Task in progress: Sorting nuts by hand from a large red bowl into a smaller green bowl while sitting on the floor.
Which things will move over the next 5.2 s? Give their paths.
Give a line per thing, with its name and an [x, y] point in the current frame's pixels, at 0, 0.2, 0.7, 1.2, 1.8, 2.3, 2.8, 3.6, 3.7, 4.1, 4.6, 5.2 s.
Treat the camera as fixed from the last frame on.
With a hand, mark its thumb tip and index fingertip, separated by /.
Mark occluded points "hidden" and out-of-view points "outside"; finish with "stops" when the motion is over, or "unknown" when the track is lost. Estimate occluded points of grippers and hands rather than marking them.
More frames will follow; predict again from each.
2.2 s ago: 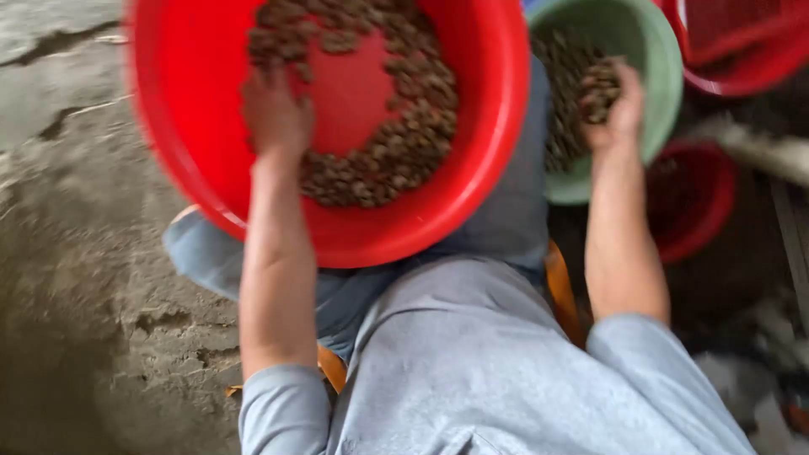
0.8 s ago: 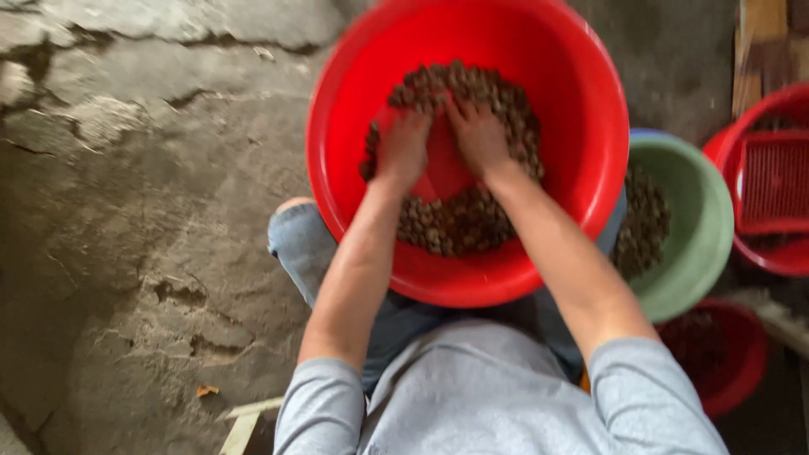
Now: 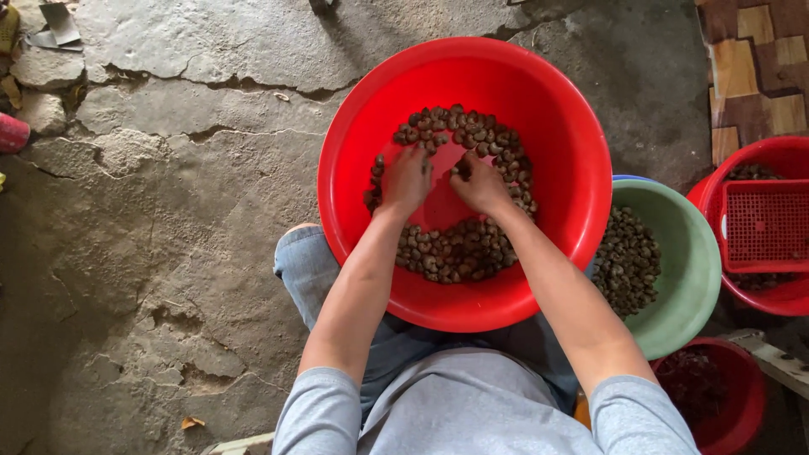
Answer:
handful of cashew nuts: [464, 168] [464, 170] [457, 160] [450, 150] [430, 188] [434, 186] [437, 185] [448, 184] [439, 191] [451, 187] [467, 181] [487, 175]
left hand: [430, 167]/[425, 161] [410, 155]/[413, 150] [415, 164]/[413, 158] [416, 179]/[413, 164] [413, 158]/[414, 154] [406, 155]/[407, 157] [404, 178]/[404, 184] [404, 190]/[404, 190] [416, 186]/[406, 184] [420, 154]/[428, 161] [413, 146]/[424, 152] [419, 197]/[410, 182]
right hand: [452, 177]/[459, 174] [462, 160]/[456, 161] [429, 163]/[431, 152] [441, 158]/[448, 151] [427, 189]/[421, 190] [418, 216]/[414, 197] [426, 190]/[438, 189] [434, 187]/[437, 191] [426, 196]/[432, 194] [403, 217]/[414, 208] [398, 215]/[407, 208] [480, 143]/[476, 155]

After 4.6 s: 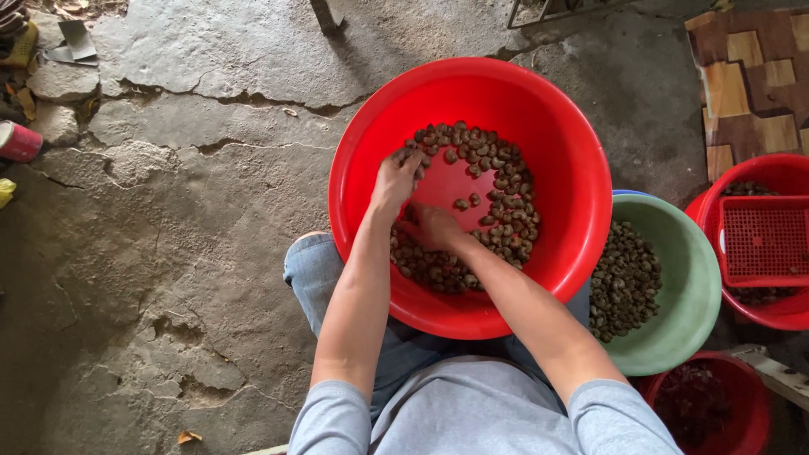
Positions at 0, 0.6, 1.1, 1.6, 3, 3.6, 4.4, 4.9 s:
handful of cashew nuts: [466, 191] [485, 185] [473, 194] hidden [476, 183] [471, 194] [475, 199] [465, 193]
left hand: [415, 157]/[425, 162] [420, 207]/[411, 192] [424, 191]/[414, 179] [399, 162]/[391, 153] [424, 145]/[426, 158] [437, 165]/[433, 163] [425, 155]/[434, 174] [467, 188]/[462, 179]
right hand: [399, 224]/[408, 217] [479, 154]/[474, 166] [466, 193]/[480, 188] [475, 195]/[488, 187] [457, 187]/[470, 184] [454, 195]/[462, 201] [474, 171]/[470, 184] [469, 160]/[451, 177]

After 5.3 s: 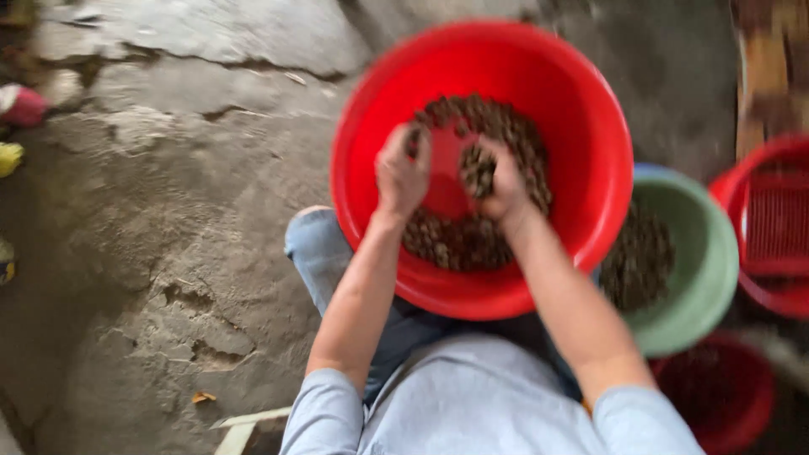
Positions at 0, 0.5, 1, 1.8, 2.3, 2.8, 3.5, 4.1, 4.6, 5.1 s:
handful of cashew nuts: [477, 171] [654, 248] hidden hidden hidden hidden hidden hidden hidden hidden
handful of cashew nuts: hidden hidden hidden hidden hidden [439, 177] [432, 182] [427, 185] [428, 158] hidden
small clump of cashew nuts: [413, 142] [422, 154] [398, 159] hidden hidden hidden [382, 118] stops
left hand: [423, 136]/[425, 130] [435, 149]/[437, 146] [402, 168]/[399, 161] [391, 132]/[391, 107] [406, 169]/[401, 164] [397, 181]/[395, 174] [376, 95]/[385, 113] [391, 140]/[387, 132] [406, 119]/[407, 125] [380, 86]/[397, 109]
right hand: [483, 136]/[483, 162] [686, 233]/[665, 230] [663, 227]/[681, 224] [426, 182]/[424, 162] [416, 187]/[424, 172] [431, 152]/[431, 166] [400, 200]/[412, 184] [419, 174]/[415, 180] [412, 155]/[417, 162] [392, 181]/[400, 164]

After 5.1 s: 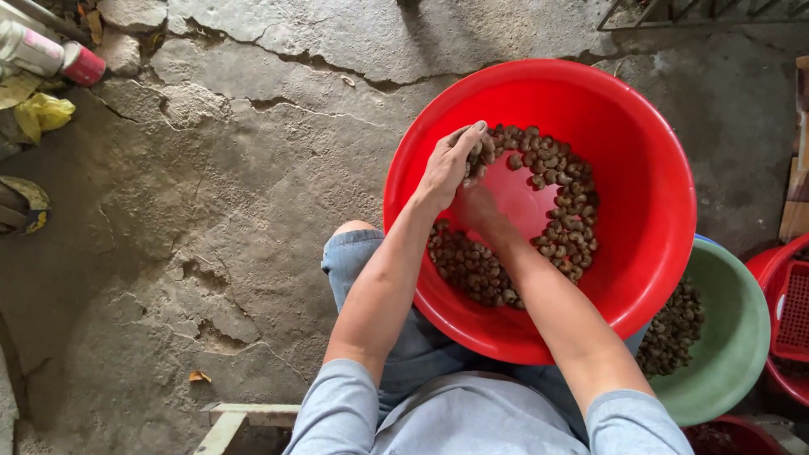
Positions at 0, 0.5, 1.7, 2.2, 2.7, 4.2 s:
handful of cashew nuts: hidden hidden [534, 216] [515, 203] [496, 191] [508, 215]
small clump of cashew nuts: [478, 157] [475, 149] hidden [481, 173] hidden [506, 177]
left hand: [481, 123]/[489, 147] [479, 155]/[482, 148] [460, 193]/[452, 195] [484, 147]/[490, 157] [471, 187]/[461, 172] [517, 174]/[517, 166]
right hand: [448, 210]/[458, 195] [456, 195]/[465, 195] [539, 185]/[536, 190] [490, 194]/[496, 179] [491, 199]/[500, 189] [518, 181]/[509, 198]

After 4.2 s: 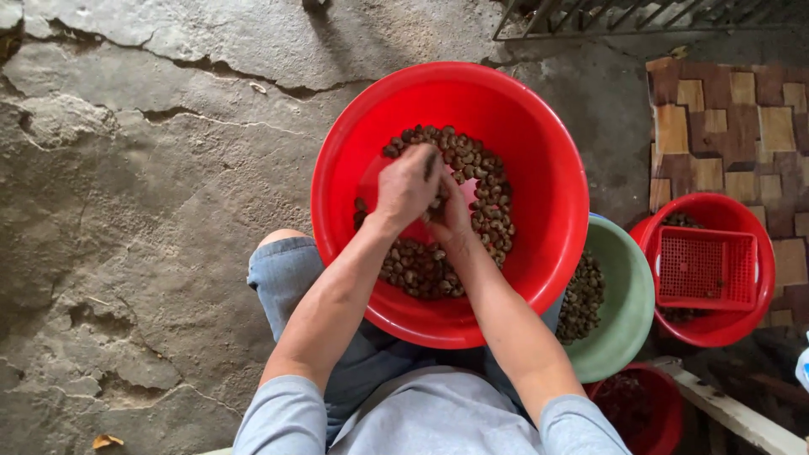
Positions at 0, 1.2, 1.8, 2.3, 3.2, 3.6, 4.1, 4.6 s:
handful of cashew nuts: [436, 202] [593, 282] hidden hidden hidden hidden hidden hidden
handful of cashew nuts: hidden hidden hidden hidden [477, 181] [485, 178] [489, 188] [494, 198]
left hand: [440, 162]/[438, 155] [439, 184]/[441, 174] [417, 194]/[421, 159] [414, 164]/[417, 166] [444, 190]/[436, 191] [426, 222]/[431, 211] [428, 201]/[434, 196] [450, 225]/[456, 207]
right hand: [441, 169]/[434, 186] [616, 268]/[603, 262] [593, 268]/[581, 274] [550, 197]/[547, 182] [471, 193]/[472, 180] [488, 163]/[486, 179] [467, 203]/[481, 194] [496, 170]/[492, 174]

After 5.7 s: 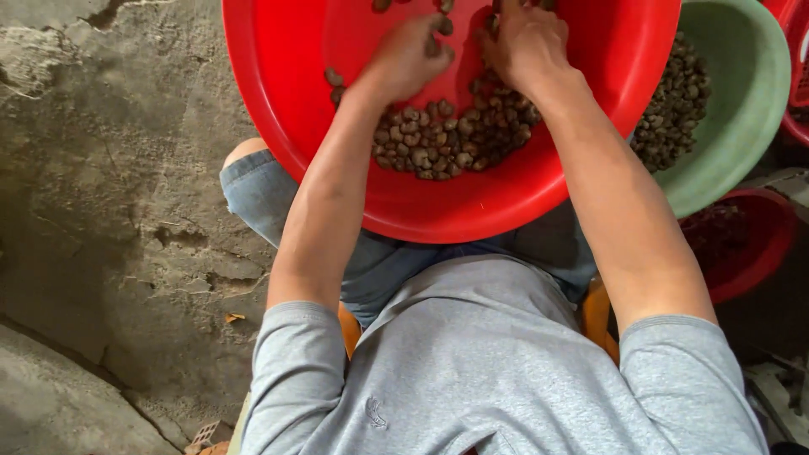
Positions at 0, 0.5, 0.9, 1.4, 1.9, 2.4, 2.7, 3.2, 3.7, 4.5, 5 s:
handful of cashew nuts: hidden [497, 36] [495, 4] [441, 3] outside outside [413, 4] [441, 31] [434, 10] [726, 110] hidden
left hand: [446, 53]/[447, 33] outside [428, 28]/[435, 19] outside [411, 2]/outside outside outside/[387, 3] outside [446, 21]/outside outside [414, 4]/[407, 6]
right hand: [483, 29]/[505, 2] [475, 2]/outside outside [426, 21]/outside outside [405, 5]/outside [400, 19]/[416, 1] outside outside [770, 84]/[764, 81] [724, 113]/[714, 98]

